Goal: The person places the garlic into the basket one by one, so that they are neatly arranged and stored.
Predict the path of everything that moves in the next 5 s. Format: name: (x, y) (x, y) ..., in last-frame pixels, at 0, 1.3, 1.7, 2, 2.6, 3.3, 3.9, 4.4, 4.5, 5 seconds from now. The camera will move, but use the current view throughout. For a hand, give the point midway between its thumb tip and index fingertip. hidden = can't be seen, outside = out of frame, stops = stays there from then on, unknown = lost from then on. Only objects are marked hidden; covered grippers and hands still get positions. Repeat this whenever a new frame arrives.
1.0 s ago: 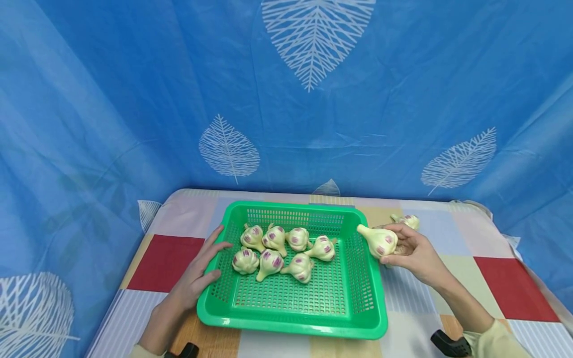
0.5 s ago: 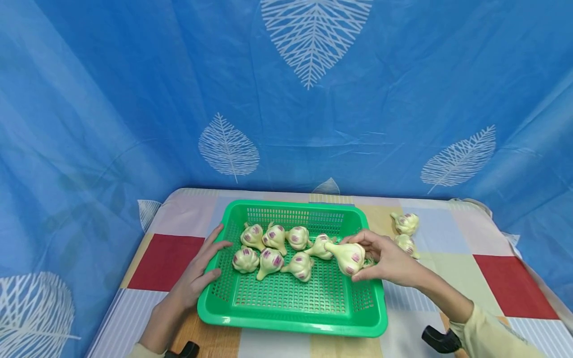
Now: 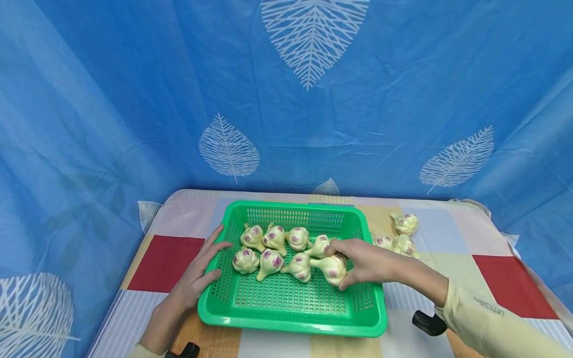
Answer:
white garlic bulb with purple marks: (333, 270) (320, 267) (320, 267) (321, 265) stops
right hand: (335, 277) (317, 264) (319, 268) (323, 271) (365, 258) (422, 285) (431, 273) (417, 259) (417, 259) (405, 248)

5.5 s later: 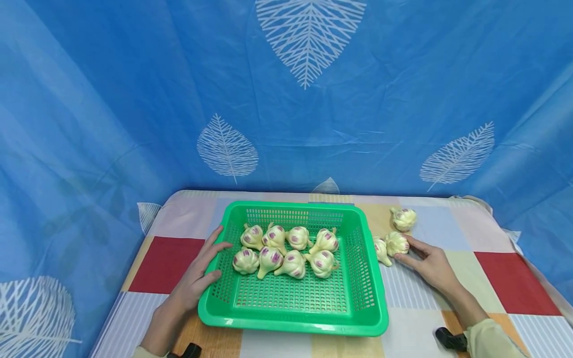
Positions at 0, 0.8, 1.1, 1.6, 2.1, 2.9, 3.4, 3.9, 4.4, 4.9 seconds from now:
white garlic bulb with purple marks: (397, 245) (405, 238) (394, 237) (347, 255) (302, 271) (254, 290) (238, 296) stops
right hand: (403, 247) (415, 243) (402, 243) (355, 255) (307, 270) (258, 292) (241, 299) (239, 295) (236, 289) (257, 287)

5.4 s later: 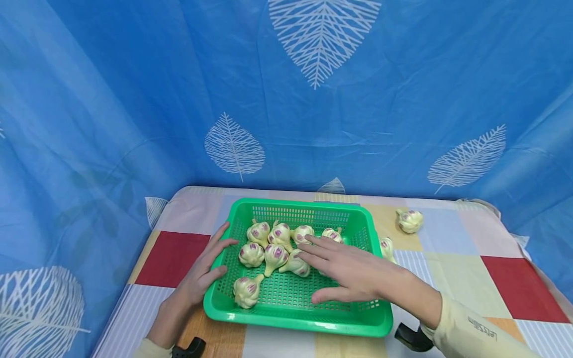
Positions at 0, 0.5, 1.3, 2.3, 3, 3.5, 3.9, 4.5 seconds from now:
white garlic bulb with purple marks: (411, 221) (411, 221) (411, 221) (411, 221) (411, 221) (415, 222) (420, 211) (374, 227)
right hand: (306, 277) (359, 267) (419, 265) (422, 227) (413, 217) (414, 219) (420, 212) (372, 230)

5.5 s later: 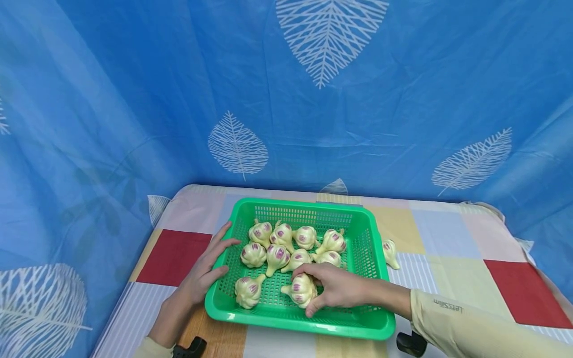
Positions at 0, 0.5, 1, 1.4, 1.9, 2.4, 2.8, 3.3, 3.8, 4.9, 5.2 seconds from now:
white garlic bulb with purple marks: (303, 290) (288, 291) (288, 296) stops
right hand: (300, 300) (285, 298) (282, 297) (288, 293) (306, 289) (339, 287) (373, 278) (409, 284) (411, 275) (388, 249) (392, 250)

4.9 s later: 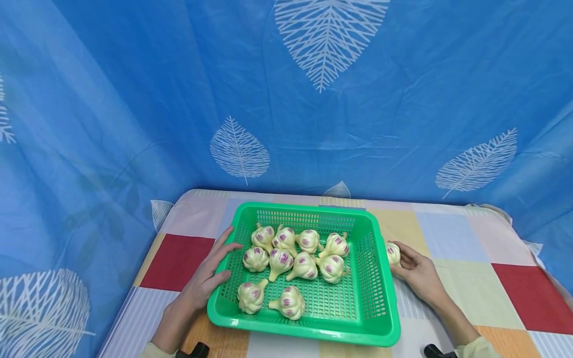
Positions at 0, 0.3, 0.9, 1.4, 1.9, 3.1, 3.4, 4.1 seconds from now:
white garlic bulb with purple marks: (292, 303) (292, 303) (292, 303) (292, 303) (292, 303) (292, 303) (279, 300) (274, 301)
white garlic bulb with purple marks: (393, 254) (395, 255) (407, 257) (391, 254) (362, 269) (318, 307) (309, 305) (303, 304)
right hand: (393, 253) (396, 254) (412, 257) (397, 253) (367, 269) (319, 309) (308, 308) (307, 305)

